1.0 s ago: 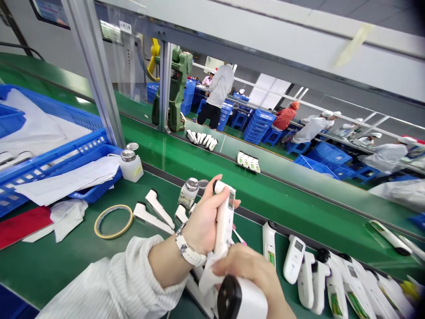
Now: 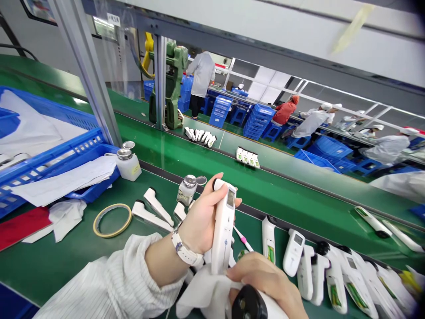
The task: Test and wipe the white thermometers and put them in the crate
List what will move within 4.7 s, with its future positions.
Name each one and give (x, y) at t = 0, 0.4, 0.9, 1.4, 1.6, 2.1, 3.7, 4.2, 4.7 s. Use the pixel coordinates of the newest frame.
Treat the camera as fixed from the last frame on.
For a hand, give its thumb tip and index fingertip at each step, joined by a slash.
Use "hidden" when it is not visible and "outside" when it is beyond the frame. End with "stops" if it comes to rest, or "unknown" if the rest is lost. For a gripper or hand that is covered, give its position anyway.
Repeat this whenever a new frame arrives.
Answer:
white thermometer: (224, 226) (227, 234) (231, 246) (232, 225) (224, 219) (214, 206) hidden hidden hidden
white thermometer: (259, 306) (236, 312) (228, 310) (220, 309) (218, 308) (292, 263) hidden hidden hidden
white wiping cloth: (203, 294) (200, 311) (201, 299) (203, 289) (203, 287) (247, 248) (245, 252) stops
left hand: (226, 183)/(223, 173) (237, 195)/(232, 179) (240, 199)/(237, 186) (246, 205)/(232, 179) (238, 196)/(223, 171) (220, 175)/(209, 162) unknown
right hand: (240, 293)/(242, 289) (233, 299)/(233, 300) unknown

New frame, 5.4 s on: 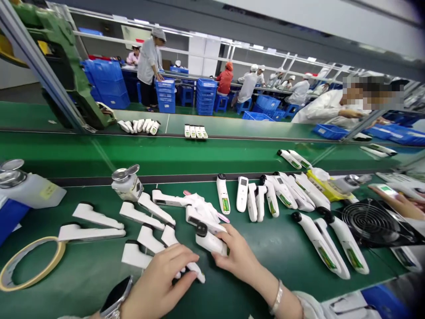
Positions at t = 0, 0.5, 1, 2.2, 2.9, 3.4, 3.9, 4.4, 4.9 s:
white thermometer: (183, 254) (173, 192) (164, 202) (168, 205) (168, 204) (173, 204) (173, 200) (169, 194) (153, 190)
white thermometer: (211, 241) (216, 227) hidden (186, 196) (184, 193) (191, 190) (189, 190) (182, 192) (168, 186)
left hand: (194, 270)/(205, 263) (156, 174)/(181, 170) (152, 166)/(175, 171) (161, 171)/(188, 171) (162, 169)/(188, 170) (164, 175)/(192, 174) (167, 174)/(185, 170) (171, 172)/(173, 162) (141, 163)/(147, 156)
right hand: (217, 254)/(212, 242) (219, 206)/(199, 214) unknown

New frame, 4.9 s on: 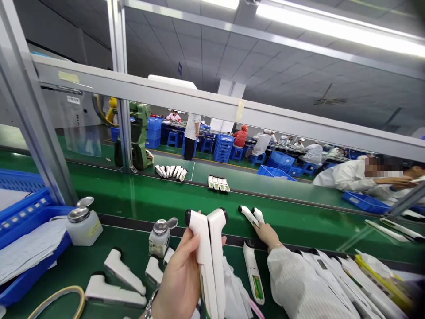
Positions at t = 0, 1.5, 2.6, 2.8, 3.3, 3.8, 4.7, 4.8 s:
white thermometer: (204, 261) (208, 260) (207, 261) (207, 261) (208, 263) (208, 249) (199, 258) (198, 258)
white thermometer: (218, 260) (224, 252) (223, 256) (223, 256) (225, 260) (229, 245) (228, 249) (228, 249)
left hand: (200, 231)/(195, 218) (213, 233)/(211, 227) (210, 232)/(213, 226) (211, 234)/(212, 228) (213, 239)/(211, 229) (199, 227)/(196, 212) (189, 221)/(199, 211) (189, 221)/(199, 211)

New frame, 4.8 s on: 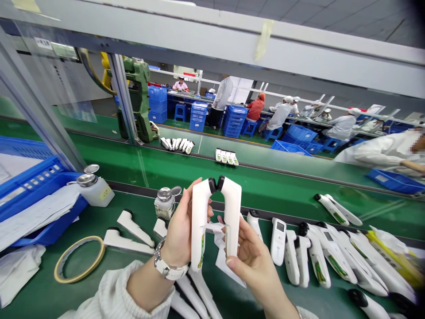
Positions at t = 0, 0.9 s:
white thermometer: (199, 223) (199, 232)
left hand: (189, 189)/(201, 180) (206, 201)/(204, 189)

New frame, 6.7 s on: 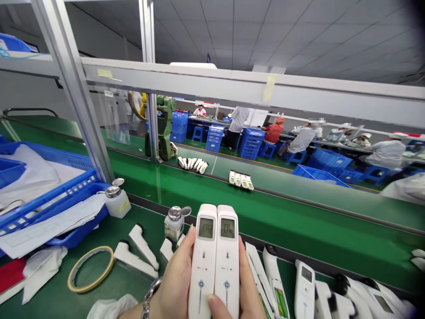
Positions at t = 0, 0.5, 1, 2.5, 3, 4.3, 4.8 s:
white thermometer: (203, 261) (201, 263) (200, 262) (201, 254) (205, 253) (209, 249) (218, 252)
white thermometer: hidden hidden hidden (221, 254) (227, 247) (224, 252) (231, 252)
left hand: (200, 228)/(228, 233) (199, 232)/(222, 233) (194, 224)/(222, 228) (195, 223)/(217, 225) (202, 225)/(216, 220) (205, 229)/(206, 212) (206, 237)/(209, 220)

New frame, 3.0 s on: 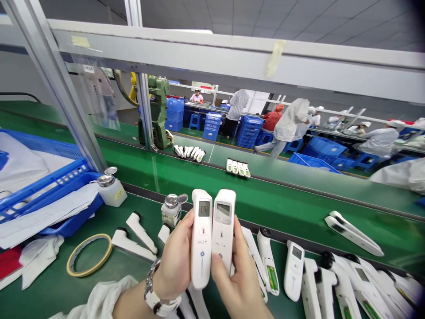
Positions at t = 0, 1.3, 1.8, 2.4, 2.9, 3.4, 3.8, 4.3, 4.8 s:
white thermometer: (201, 238) (205, 235) (214, 237) (210, 240) (209, 235) (212, 237) (212, 237) (208, 233) (207, 232)
white thermometer: (223, 232) (221, 237) (228, 237) (224, 240) (224, 236) (232, 232) (231, 230) (227, 230) (227, 231)
left hand: (198, 211)/(213, 206) (201, 215)/(202, 199) (203, 223)/(205, 207) (202, 215)/(208, 225) (213, 231)/(207, 204) (210, 221)/(211, 201) (208, 219)/(215, 205) (204, 212)/(213, 201) (204, 213)/(212, 200)
right hand: (217, 251)/(231, 217) (222, 253)/(231, 218) (210, 264)/(232, 219) (208, 270)/(226, 222) (212, 261)/(229, 220) (225, 240)/(233, 215) (232, 236)/(235, 213) (234, 238)/(229, 214) (233, 240)/(231, 215)

